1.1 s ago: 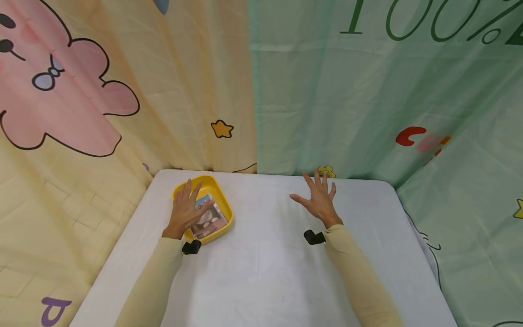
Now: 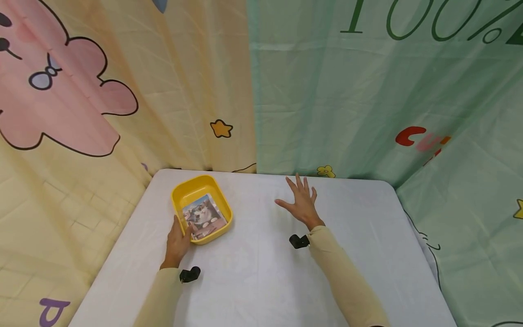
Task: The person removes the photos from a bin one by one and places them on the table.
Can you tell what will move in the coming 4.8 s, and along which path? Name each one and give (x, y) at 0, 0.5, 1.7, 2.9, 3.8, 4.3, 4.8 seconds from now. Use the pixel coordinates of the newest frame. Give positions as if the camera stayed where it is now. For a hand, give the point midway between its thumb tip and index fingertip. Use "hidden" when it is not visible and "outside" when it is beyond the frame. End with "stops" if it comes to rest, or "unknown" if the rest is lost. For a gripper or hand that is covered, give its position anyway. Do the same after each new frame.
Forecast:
yellow plastic bin: (202, 209) (203, 209) (221, 215) hidden (235, 224) stops
gray and white pet photo: (204, 216) (204, 217) (220, 224) hidden (232, 232) stops
left hand: (178, 223) (176, 222) (194, 222) unknown
right hand: (280, 190) (276, 191) (277, 196) (283, 193) (268, 198) (247, 206) (230, 213)

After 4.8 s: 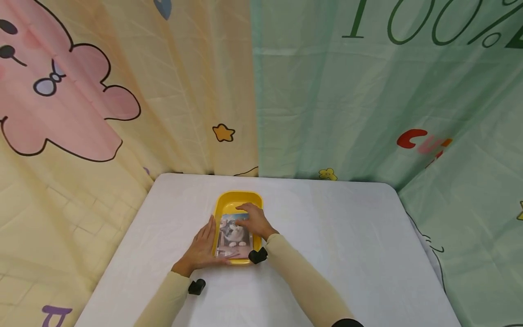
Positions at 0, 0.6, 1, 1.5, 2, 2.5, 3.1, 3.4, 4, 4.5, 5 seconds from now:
gray and white pet photo: (235, 236) (234, 237) (234, 238) (233, 238) (233, 238) (235, 238) (234, 239) (238, 237) (260, 212) (286, 205) (287, 215)
right hand: (233, 216) (228, 225) (228, 227) (227, 229) (231, 226) (231, 222) (234, 222) (238, 219) (266, 196) (292, 189) (295, 200)

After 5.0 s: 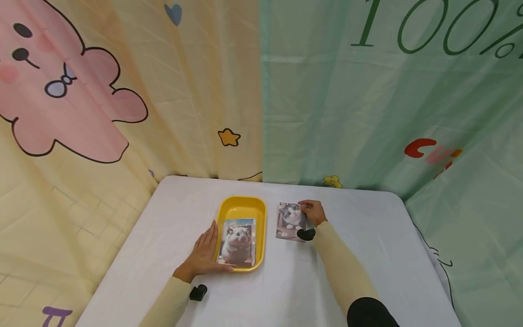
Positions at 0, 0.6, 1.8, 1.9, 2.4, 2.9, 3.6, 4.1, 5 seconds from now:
white hamster photo: (237, 244) (237, 244) (237, 244) (237, 244) (236, 244) (235, 243) (235, 243) (244, 235) (306, 218)
right hand: (299, 207) (299, 204) (237, 222) (235, 224) (235, 228) (236, 230) (237, 228) (250, 217) (312, 201)

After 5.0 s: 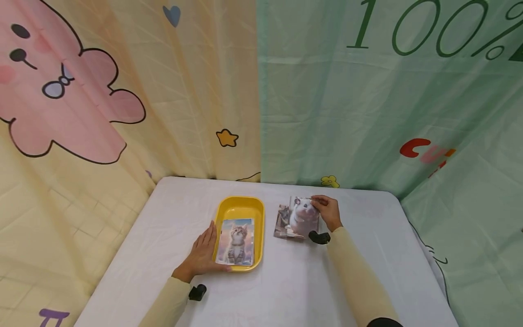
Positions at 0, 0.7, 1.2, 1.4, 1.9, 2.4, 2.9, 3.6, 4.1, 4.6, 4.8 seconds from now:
white hamster photo: (304, 217) (324, 226) stops
right hand: (310, 200) (330, 209) (326, 208) (317, 207) (288, 210) (259, 212) (240, 218) (236, 228) (234, 228) (234, 223) (235, 223)

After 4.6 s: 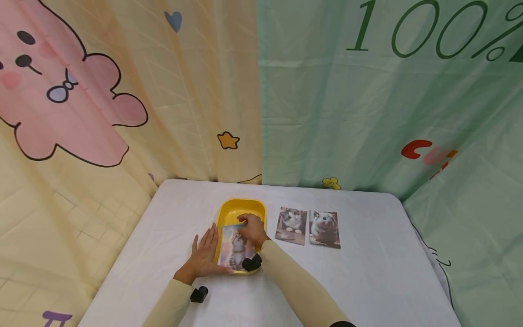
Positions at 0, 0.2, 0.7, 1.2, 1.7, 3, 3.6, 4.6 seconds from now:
tabby kitten photo with pastel sky: (237, 248) (237, 247) (236, 246) (242, 241) (268, 226) (359, 233) stops
right hand: (235, 225) (236, 225) (236, 227) (246, 219) (277, 207) (362, 212) (361, 211) (289, 207)

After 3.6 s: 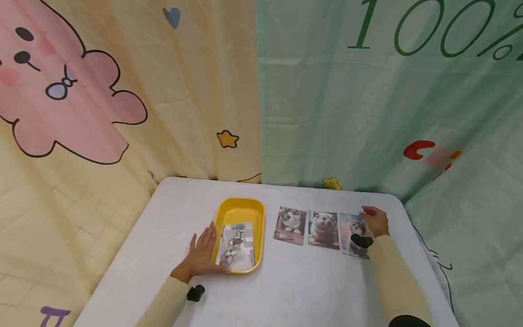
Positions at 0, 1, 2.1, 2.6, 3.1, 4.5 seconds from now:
pale cat photo with white background: (237, 247) (237, 247) (236, 248) (235, 248) (234, 247) (268, 232)
right hand: (362, 212) (288, 207) (232, 230) (232, 234) (231, 231) (277, 213)

